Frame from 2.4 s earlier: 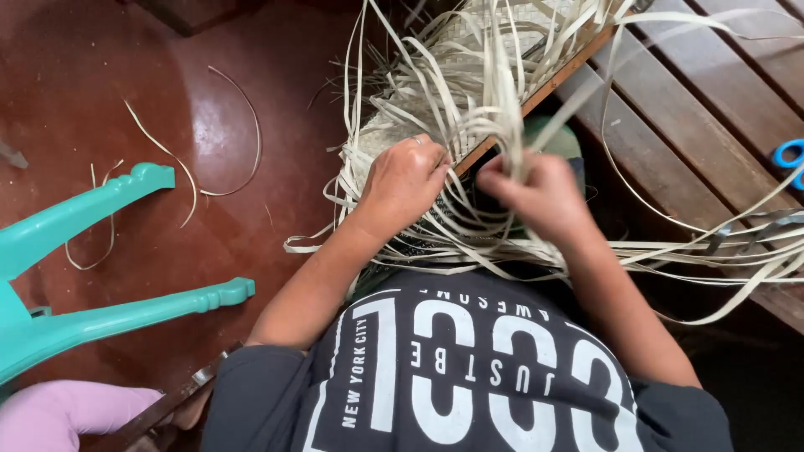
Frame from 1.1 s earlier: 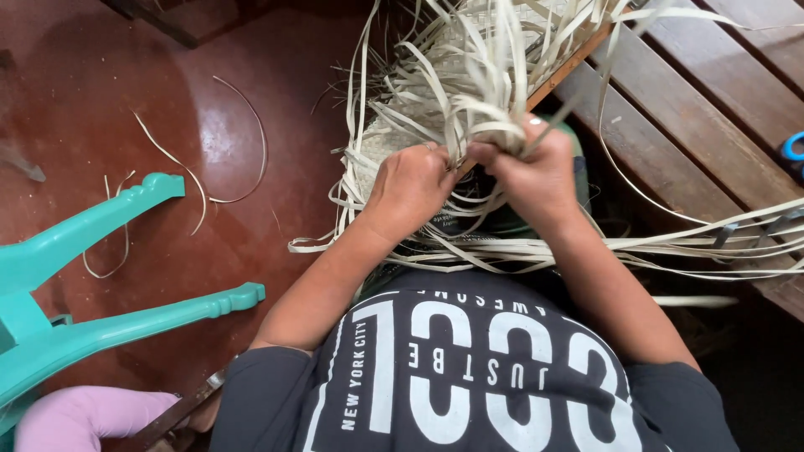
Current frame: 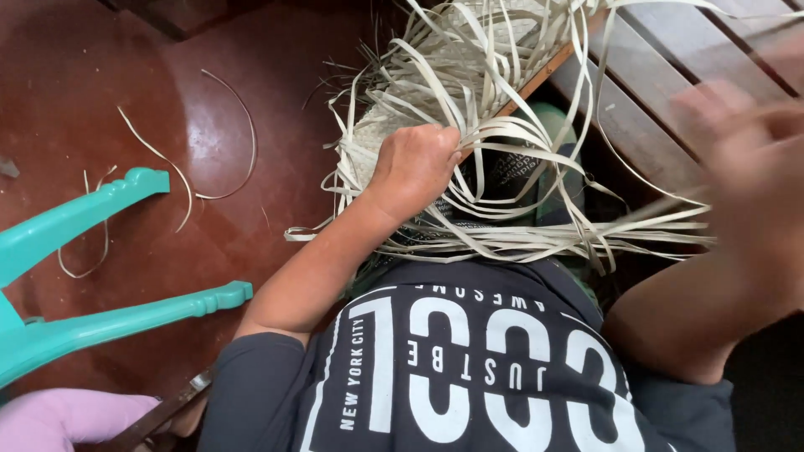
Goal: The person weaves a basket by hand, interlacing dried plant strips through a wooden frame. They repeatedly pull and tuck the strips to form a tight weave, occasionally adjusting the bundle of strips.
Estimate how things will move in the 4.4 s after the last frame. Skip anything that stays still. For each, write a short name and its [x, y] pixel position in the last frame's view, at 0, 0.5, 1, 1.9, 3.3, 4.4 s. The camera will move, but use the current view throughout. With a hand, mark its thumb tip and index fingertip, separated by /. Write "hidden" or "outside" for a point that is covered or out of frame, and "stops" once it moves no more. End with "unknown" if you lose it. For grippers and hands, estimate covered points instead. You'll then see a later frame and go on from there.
partly woven straw basket with wooden frame: [455, 85] [460, 76] [452, 94] [439, 77] [450, 76] [439, 81]
left hand: [459, 153]/[442, 159] [452, 131]/[452, 140] unknown
right hand: [654, 210]/[681, 212] [497, 195]/[496, 196] [630, 289]/[638, 302] [436, 167]/[440, 93] [491, 124]/[485, 107] [454, 106]/[461, 110]

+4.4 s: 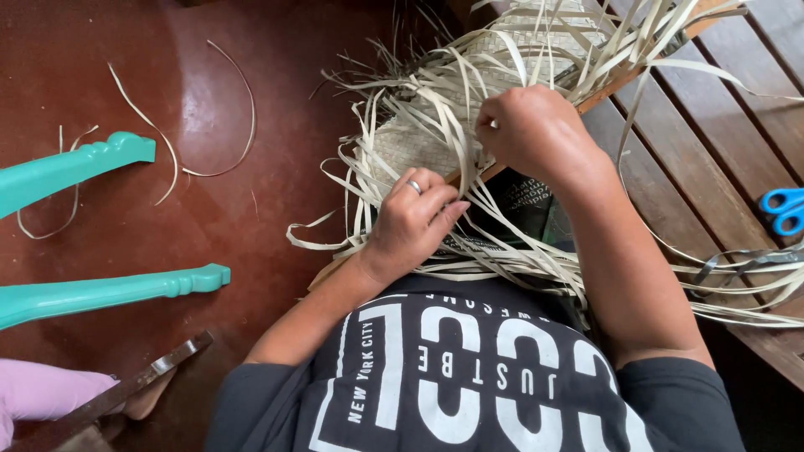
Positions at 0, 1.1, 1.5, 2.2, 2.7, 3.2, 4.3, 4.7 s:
partly woven straw basket with wooden frame: [477, 105] [475, 111] [490, 118] [473, 108] [478, 113] [462, 120] [466, 110] [471, 112]
left hand: [466, 198]/[456, 196] [509, 241]/[494, 202] [490, 202]/[484, 193] [473, 180]/[473, 184] [366, 150]/[376, 149] [53, 114]/[52, 121] [449, 185]/[434, 192] [439, 187]/[430, 194]
right hand: [484, 130]/[489, 134] [465, 162]/[465, 161] [475, 213]/[474, 209] [491, 178]/[483, 175] [484, 178]/[487, 175] [484, 179]/[487, 177] [494, 171]/[499, 168] [479, 188]/[464, 198]

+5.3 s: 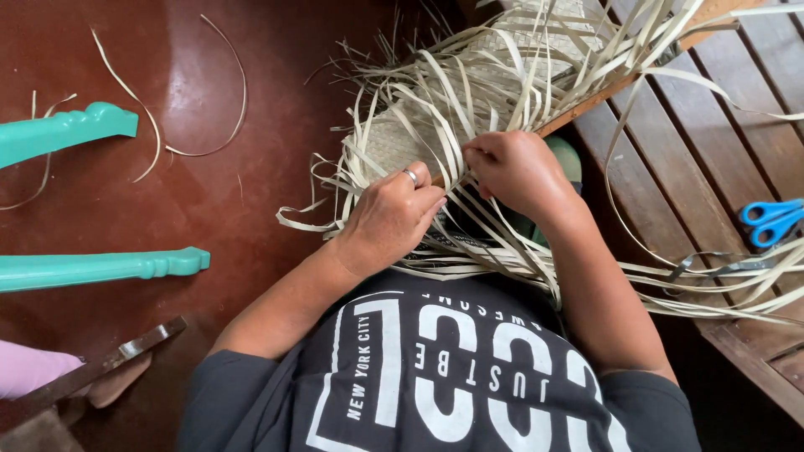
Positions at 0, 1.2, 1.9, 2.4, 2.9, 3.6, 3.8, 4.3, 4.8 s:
partly woven straw basket with wooden frame: [467, 103] [476, 96] [454, 115] [446, 111] [449, 107] [470, 111] [475, 110] [461, 108] [465, 114]
long dried plant strip: hidden hidden hidden [721, 20] [554, 45] [627, 146] [631, 153] [450, 115] [496, 133]
left hand: [441, 197]/[428, 208] [434, 192]/[420, 205] [439, 192]/[431, 213] [441, 187]/[429, 192] [436, 188]/[427, 198] [438, 188]/[432, 188] [445, 192]/[438, 195] [442, 187]/[442, 189] [438, 191]/[442, 204]
right hand: [469, 160]/[466, 162] [461, 175]/[445, 168] outside [569, 88]/[565, 80] [452, 173]/[460, 162] [451, 240]/[454, 235] [465, 244]/[468, 237] [448, 220]/[454, 211] [469, 191]/[469, 193]

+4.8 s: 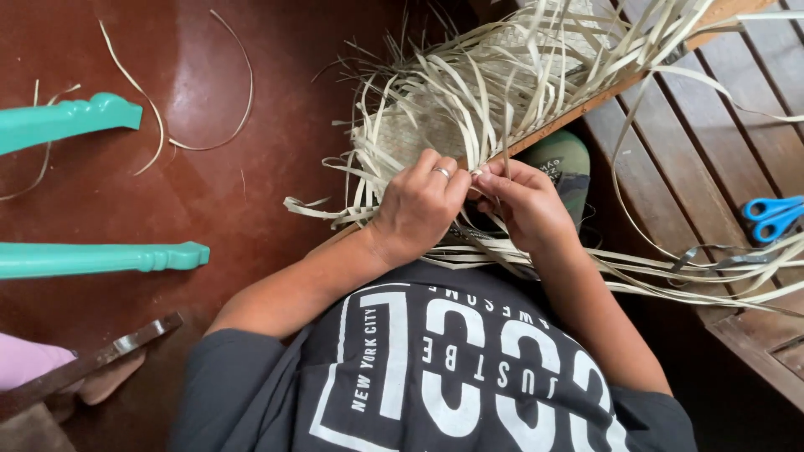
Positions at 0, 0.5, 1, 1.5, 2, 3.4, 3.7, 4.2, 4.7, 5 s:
partly woven straw basket with wooden frame: [477, 100] [484, 97] [480, 94] [483, 93] [485, 92] [485, 95] [490, 90] [494, 93] [487, 94] [487, 94]
left hand: [450, 175]/[453, 188] [462, 168]/[462, 168] [463, 172]/[466, 173] [466, 168]/[461, 169] [473, 166]/[465, 171] [471, 165]/[469, 164] [477, 157]/[474, 155] [481, 163]/[474, 167] [475, 156]/[463, 158] [486, 157]/[476, 163]
right hand: [479, 177]/[479, 179] [519, 152]/[526, 144] [481, 221]/[490, 214] [476, 193]/[485, 193] [580, 138]/[583, 131] [522, 155]/[529, 157] [506, 148]/[512, 141] [490, 223]/[495, 215] [490, 184]/[486, 183] [555, 140]/[550, 129]

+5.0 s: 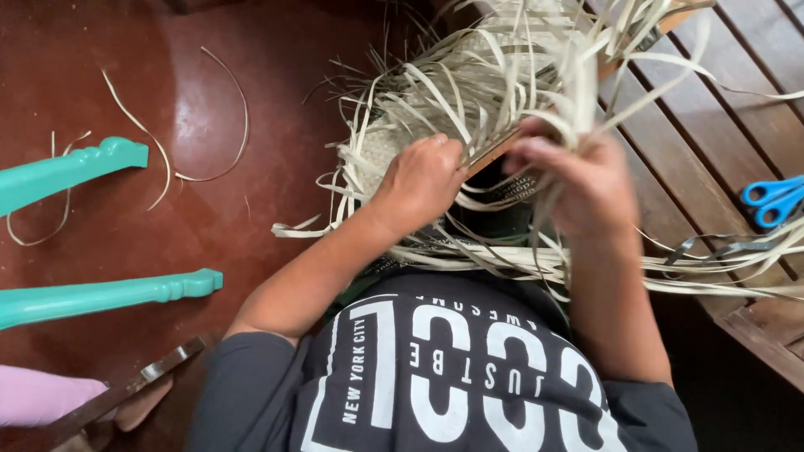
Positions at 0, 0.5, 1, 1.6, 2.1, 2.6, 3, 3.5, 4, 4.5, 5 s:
partly woven straw basket with wooden frame: [452, 103] [459, 96] [462, 99] [459, 102] [458, 105] [452, 110] [433, 113] [432, 120] [429, 124] [448, 112] [440, 113]
left hand: [462, 165]/[454, 171] [462, 161]/[457, 160] [459, 173]/[449, 179] [458, 152]/[454, 174] [463, 100]/[474, 117] outside/[382, 5] [405, 157]/[409, 161] [403, 170]/[400, 179] [193, 165]/[206, 169] [427, 143]/[437, 144] [442, 157]/[436, 157]
right hand: [521, 145]/[517, 133] [477, 156]/[478, 145] [523, 117]/[534, 116] [664, 191]/outside [526, 238]/[519, 237] [611, 341]/[611, 355] [490, 216]/[487, 208] [440, 177]/[442, 105] [436, 174]/[431, 120] [465, 161]/[460, 157] [465, 154]/[464, 138]

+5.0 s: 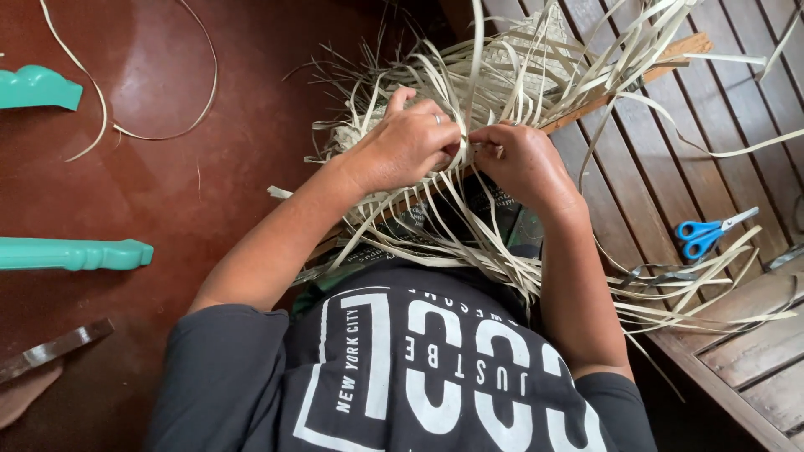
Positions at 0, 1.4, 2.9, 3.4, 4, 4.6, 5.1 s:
partly woven straw basket with wooden frame: [460, 113] [458, 126] [430, 120] [410, 131] [411, 137] [447, 116] [453, 122]
left hand: [453, 155]/[448, 154] [344, 84]/outside [456, 167]/[465, 165] [289, 43]/[296, 40] [218, 78]/[221, 24] [437, 156]/[426, 178] [437, 183]/[427, 191]
right hand: [475, 156]/[475, 142] [463, 170]/[469, 170] [464, 173]/[472, 175] [469, 178]/[476, 185] [442, 177]/[446, 172] [481, 179]/[452, 192] [486, 163]/[482, 156]

